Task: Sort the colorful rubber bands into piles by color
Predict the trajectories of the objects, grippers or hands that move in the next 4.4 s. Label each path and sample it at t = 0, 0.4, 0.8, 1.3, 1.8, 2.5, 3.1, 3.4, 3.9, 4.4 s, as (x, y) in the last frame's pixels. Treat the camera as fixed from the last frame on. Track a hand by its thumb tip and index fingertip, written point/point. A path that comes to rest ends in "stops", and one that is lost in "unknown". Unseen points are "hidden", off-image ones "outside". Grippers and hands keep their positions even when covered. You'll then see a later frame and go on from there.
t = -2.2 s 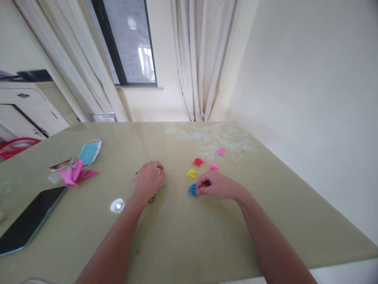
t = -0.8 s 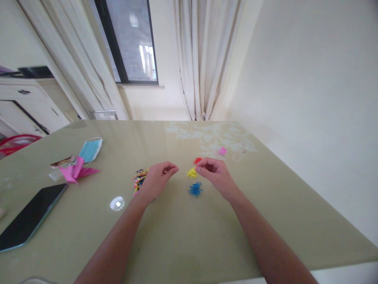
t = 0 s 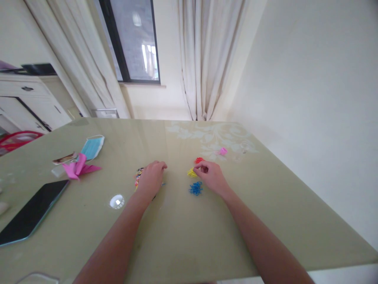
red rubber band: hidden hidden (184, 171) (186, 170) (186, 170) (203, 162) (201, 161) hidden hidden hidden
red rubber band: hidden hidden hidden hidden hidden hidden hidden (184, 172) (188, 167) (193, 167)
left hand: (161, 168)/(167, 169) (164, 164)/(167, 164) (185, 169)/(182, 167) (187, 169)/(185, 168) (188, 170)/(186, 169) (161, 172)/(162, 175) (178, 167)/(177, 170) (185, 171)/(184, 172) (172, 165)/(172, 166) (159, 168)/(161, 171)
right hand: (195, 170)/(195, 172) (196, 169)/(196, 171) (187, 172)/(187, 173) (189, 172)/(188, 173) (188, 172)/(189, 174) (204, 161)/(204, 164) (202, 160)/(199, 161) (186, 172)/(187, 173) (191, 168)/(191, 172) (197, 169)/(197, 172)

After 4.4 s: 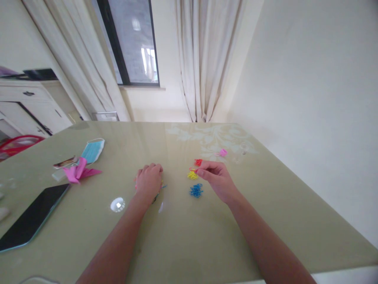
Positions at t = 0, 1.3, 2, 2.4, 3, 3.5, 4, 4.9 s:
red rubber band: (193, 170) (199, 167) (202, 162) hidden hidden hidden hidden hidden
black rubber band: hidden hidden (182, 167) (187, 171) (207, 165) (219, 182) hidden hidden
blue rubber band: hidden hidden hidden hidden hidden hidden (185, 172) (202, 178)
left hand: (159, 171)/(161, 173) (161, 164)/(164, 163) (182, 165)/(181, 165) (188, 169)/(186, 169) (163, 186)/(164, 187) (178, 171)/(178, 174) (183, 173)/(183, 173) (174, 191)/(174, 193)
right hand: (197, 172)/(196, 174) (203, 168)/(203, 170) (204, 159)/(204, 164) (189, 171)/(189, 173) (210, 165)/(210, 167) (220, 183)/(227, 186) (196, 173)/(197, 174) (207, 179)/(211, 180)

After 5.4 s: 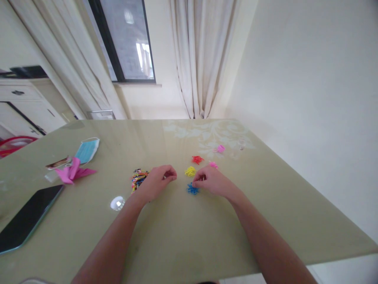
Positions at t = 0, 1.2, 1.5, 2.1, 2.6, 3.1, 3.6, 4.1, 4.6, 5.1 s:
yellow rubber band: hidden (196, 169) (189, 170) hidden hidden hidden hidden hidden hidden hidden
blue rubber band: hidden hidden (171, 171) (174, 168) (181, 172) (180, 171) (195, 167) (187, 182) hidden hidden
yellow rubber band: hidden hidden hidden hidden hidden hidden (177, 169) (176, 169) (184, 175) (195, 172)
left hand: (176, 176)/(175, 179) (164, 174)/(165, 176) (170, 169)/(169, 171) (173, 167)/(170, 169) (184, 176)/(182, 171) (183, 174)/(180, 175) (179, 171)/(178, 175) (179, 170)/(178, 173) (186, 176)/(183, 178) (163, 171)/(162, 169)
right hand: (193, 185)/(195, 187) (197, 167)/(197, 172) (191, 169)/(192, 173) (181, 172)/(182, 172) (182, 170)/(182, 173) (181, 169)/(181, 174) (197, 166)/(196, 169) (189, 179)/(192, 185) (186, 177)/(186, 177) (197, 172)/(200, 175)

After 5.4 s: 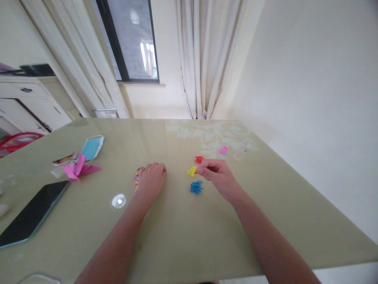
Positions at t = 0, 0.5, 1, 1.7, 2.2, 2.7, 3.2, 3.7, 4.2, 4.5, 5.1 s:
red rubber band: hidden hidden hidden (194, 165) (204, 165) (202, 157) hidden hidden hidden hidden hidden
yellow rubber band: hidden hidden hidden hidden hidden hidden hidden hidden (186, 170) (187, 164) (207, 156)
left hand: (164, 171)/(165, 174) (164, 173)/(165, 176) (182, 169)/(182, 171) (176, 167)/(176, 168) (162, 171)/(164, 174) (163, 164)/(168, 165) (166, 161)/(169, 161) (182, 164)/(179, 162) (188, 169)/(184, 167) (180, 161)/(181, 164) (166, 173)/(167, 176)
right hand: (196, 169)/(196, 175) (194, 169)/(193, 172) (187, 171)/(186, 170) (194, 167)/(195, 170) (208, 162)/(208, 165) (204, 155)/(203, 157) (203, 159)/(201, 162) (185, 170)/(186, 171) (184, 172)/(185, 171) (191, 167)/(191, 167) (207, 157)/(205, 158)

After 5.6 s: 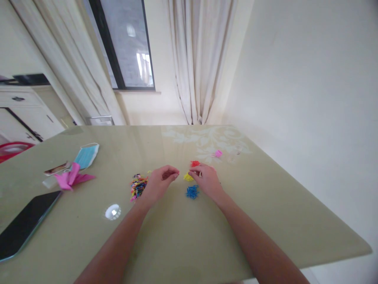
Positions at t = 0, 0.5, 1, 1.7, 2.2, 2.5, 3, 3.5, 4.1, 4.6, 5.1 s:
pink rubber band: hidden (182, 174) (195, 166) (210, 168) hidden hidden hidden hidden hidden hidden hidden
blue rubber band: hidden hidden hidden (170, 171) (185, 175) (185, 175) (197, 175) (191, 182) (193, 187) hidden hidden
yellow rubber band: hidden hidden hidden hidden (155, 167) (155, 167) hidden hidden hidden hidden (183, 176)
left hand: (180, 174)/(179, 175) (182, 172)/(181, 173) (159, 176)/(160, 176) (170, 170)/(168, 172) (185, 175)/(183, 176) (185, 176)/(184, 177) (159, 176)/(157, 173) (159, 172)/(160, 167) (161, 168)/(165, 167) (171, 168)/(168, 165) (183, 176)/(181, 172)
right hand: (188, 173)/(188, 173) (182, 174)/(184, 175) (198, 169)/(197, 164) (213, 168)/(210, 169) (188, 174)/(188, 175) (187, 177)/(187, 178) (198, 178)/(199, 179) (192, 179)/(194, 183) (193, 183)/(199, 188) (186, 179)/(188, 181) (186, 177)/(186, 178)

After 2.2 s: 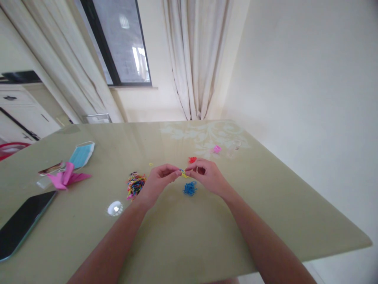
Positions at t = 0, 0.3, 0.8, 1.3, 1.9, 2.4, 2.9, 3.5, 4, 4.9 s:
blue rubber band: (182, 171) (183, 172) (193, 171) (188, 179) (191, 183) hidden hidden hidden hidden hidden
yellow rubber band: (151, 164) (151, 164) hidden hidden hidden hidden (180, 172) (191, 166) (189, 170) hidden
pink rubber band: hidden hidden hidden hidden hidden hidden hidden (168, 188) (168, 189) (179, 173)
left hand: (182, 172)/(180, 173) (183, 172)/(181, 173) (157, 173)/(155, 170) (157, 169)/(158, 165) (159, 165)/(162, 164) (168, 165)/(165, 162) (180, 173)/(178, 169) (168, 164)/(170, 170) (168, 187)/(167, 188) (180, 170)/(178, 171)
right hand: (185, 171)/(186, 171) (184, 174)/(185, 174) (195, 174)/(196, 176) (189, 176)/(191, 180) (191, 180)/(197, 184) (184, 176)/(186, 177) (184, 174)/(183, 175) (193, 166)/(195, 169) (190, 168)/(191, 171) (182, 172)/(182, 174)

